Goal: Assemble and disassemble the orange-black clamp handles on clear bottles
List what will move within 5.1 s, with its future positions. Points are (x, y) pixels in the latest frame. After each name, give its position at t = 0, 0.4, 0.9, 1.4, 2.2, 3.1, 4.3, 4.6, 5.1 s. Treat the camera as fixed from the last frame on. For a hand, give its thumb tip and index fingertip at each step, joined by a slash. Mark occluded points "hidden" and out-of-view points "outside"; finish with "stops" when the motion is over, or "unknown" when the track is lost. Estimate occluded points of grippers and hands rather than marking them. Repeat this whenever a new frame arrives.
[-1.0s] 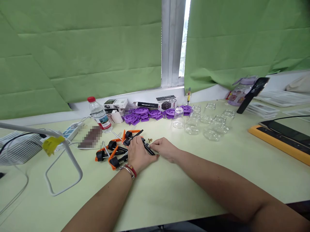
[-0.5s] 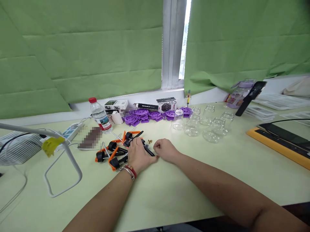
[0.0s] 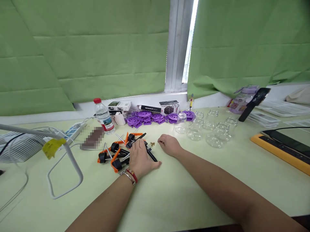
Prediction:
black plastic handle piece: (152, 156) (151, 154) (163, 149) (164, 150) (167, 143) hidden (166, 143) (166, 144) (167, 142)
left hand: (160, 162)/(147, 142) (156, 161)/(146, 137) (149, 153)/(146, 143) (157, 154)/(160, 153) (155, 153)/(157, 157) (153, 156)/(154, 160) stops
right hand: (161, 141)/(158, 143) (154, 160)/(158, 165) (165, 150)/(170, 156) (167, 150)/(173, 154) (168, 145)/(166, 142) (155, 150)/(153, 153) (172, 143)/(171, 146) (171, 144)/(170, 145) (171, 140)/(169, 143)

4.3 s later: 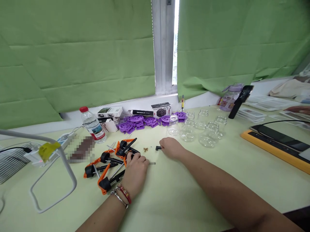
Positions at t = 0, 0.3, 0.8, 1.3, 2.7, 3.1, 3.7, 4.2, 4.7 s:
small metal spring: (152, 163) (152, 163) (152, 163) (152, 163) (162, 144) (162, 144) (162, 144) (161, 145) (160, 146)
left hand: (145, 163)/(148, 169) (146, 164)/(148, 170) (145, 164)/(148, 170) (146, 161)/(150, 164) (146, 159)/(151, 153) (146, 159)/(151, 153) (143, 158)/(148, 152) (120, 150)/(122, 147) (129, 160)/(130, 163)
right hand: (166, 148)/(164, 151) (165, 149)/(163, 150) (164, 145)/(162, 148) (156, 153)/(156, 155) (160, 145)/(159, 146) (159, 148)/(159, 145) (162, 151)/(159, 144) (161, 150)/(159, 144) (137, 154)/(140, 162)

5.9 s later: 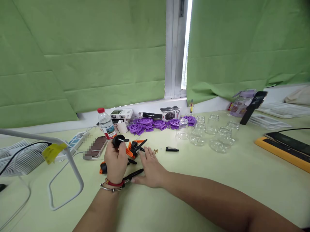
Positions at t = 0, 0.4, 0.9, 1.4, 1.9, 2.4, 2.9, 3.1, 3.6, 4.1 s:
black pump cap with spout: (119, 141) (116, 141) (148, 157) (147, 157) (131, 145) (138, 149) (142, 150) (139, 147) (120, 142) (135, 145)
orange plastic lever: hidden hidden (142, 159) (141, 169) (127, 160) (137, 162) (139, 168) (148, 161) (158, 135) (157, 136)
left hand: (123, 142)/(122, 142) (120, 142)/(118, 140) (147, 161)/(151, 156) (148, 161)/(151, 158) (131, 150)/(136, 150) (142, 148)/(142, 151) (144, 148)/(147, 148) (139, 146)/(141, 143) (125, 143)/(121, 137) (136, 148)/(133, 138)
right hand: (134, 184)/(139, 151) (123, 168)/(130, 147) (152, 145)/(150, 152) (155, 157)/(150, 157) (156, 153)/(157, 155) (152, 156)/(153, 159) (141, 163)/(142, 170) (146, 161)/(147, 164) (162, 136)/(160, 137) (162, 142)/(157, 138)

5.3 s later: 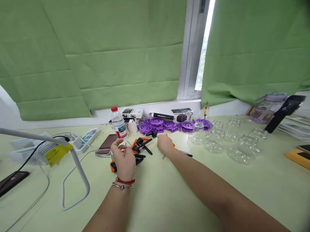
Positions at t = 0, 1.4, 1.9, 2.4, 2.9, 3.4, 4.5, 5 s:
orange-black pump head assembly: hidden (121, 143) (119, 143) (140, 149) (159, 157) (163, 162) (162, 157) (163, 156)
black plastic handle piece: hidden (129, 128) (126, 126) (140, 130) (162, 141) (178, 152) (179, 173) (177, 174)
orange-black pump head assembly: (140, 142) (148, 142) (138, 157) (135, 167) (131, 178) stops
left hand: (130, 148)/(122, 140) (131, 142)/(119, 135) (129, 142)/(114, 135) (144, 146)/(142, 143) (166, 155)/(164, 155) (171, 167)/(167, 158) (187, 181)/(161, 150) (182, 179)/(163, 149)
right hand: (161, 143)/(159, 143) (157, 148)/(154, 148) (149, 166)/(146, 167) (158, 164)/(155, 167) (180, 165)/(183, 169) (187, 149)/(181, 157) (178, 164)/(179, 171) (174, 164)/(175, 171)

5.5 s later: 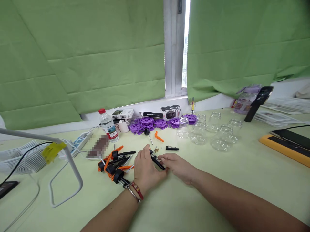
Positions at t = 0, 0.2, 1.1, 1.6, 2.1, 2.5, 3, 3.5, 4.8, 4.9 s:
orange-black pump head assembly: (148, 153) (149, 153) (149, 154) (146, 153) (140, 147) (143, 148) (144, 155) (141, 158) stops
black plastic handle piece: (159, 164) (159, 165) (159, 164) (158, 163) (153, 161) (153, 159) (170, 154) (171, 159) hidden hidden
left hand: (164, 167)/(150, 145) (163, 167)/(152, 147) (164, 167)/(153, 151) (163, 168)/(151, 147) (157, 165)/(146, 146) (159, 167)/(151, 152) (158, 166)/(152, 161) (163, 163)/(162, 164) (160, 160)/(162, 164) (160, 161)/(162, 164)
right hand: (160, 160)/(157, 163) (161, 164)/(156, 163) (164, 164)/(158, 167) (167, 161)/(161, 157) (167, 164)/(162, 157) (156, 160)/(159, 168) (172, 159)/(173, 159) (174, 160)/(174, 161) (166, 156)/(162, 160) (165, 159)/(162, 164)

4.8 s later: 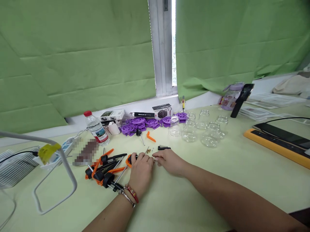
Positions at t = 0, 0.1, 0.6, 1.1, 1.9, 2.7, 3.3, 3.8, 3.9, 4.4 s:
orange-black pump head assembly: (132, 159) (132, 159) (132, 159) (132, 158) (131, 157) (138, 159) (136, 159) (142, 160) (145, 162) (141, 161)
small metal spring: (155, 161) (155, 161) (162, 142) (161, 142) (162, 142) (162, 145) stops
left hand: (151, 162)/(153, 165) (151, 162)/(154, 165) (151, 162)/(154, 160) (152, 162)/(154, 161) (148, 162)/(150, 155) (132, 162)/(138, 152) (134, 165)/(137, 154) (140, 165)/(141, 153) (141, 166)/(143, 154) (143, 163)/(140, 154)
right hand: (157, 158)/(153, 162) (156, 160)/(153, 166) (161, 140)/(159, 137) (159, 142)/(159, 139) (161, 143)/(161, 141) (143, 161)/(141, 155) (144, 164)/(142, 157) (143, 154)/(145, 158) (144, 155)/(148, 159) (142, 161)/(140, 157)

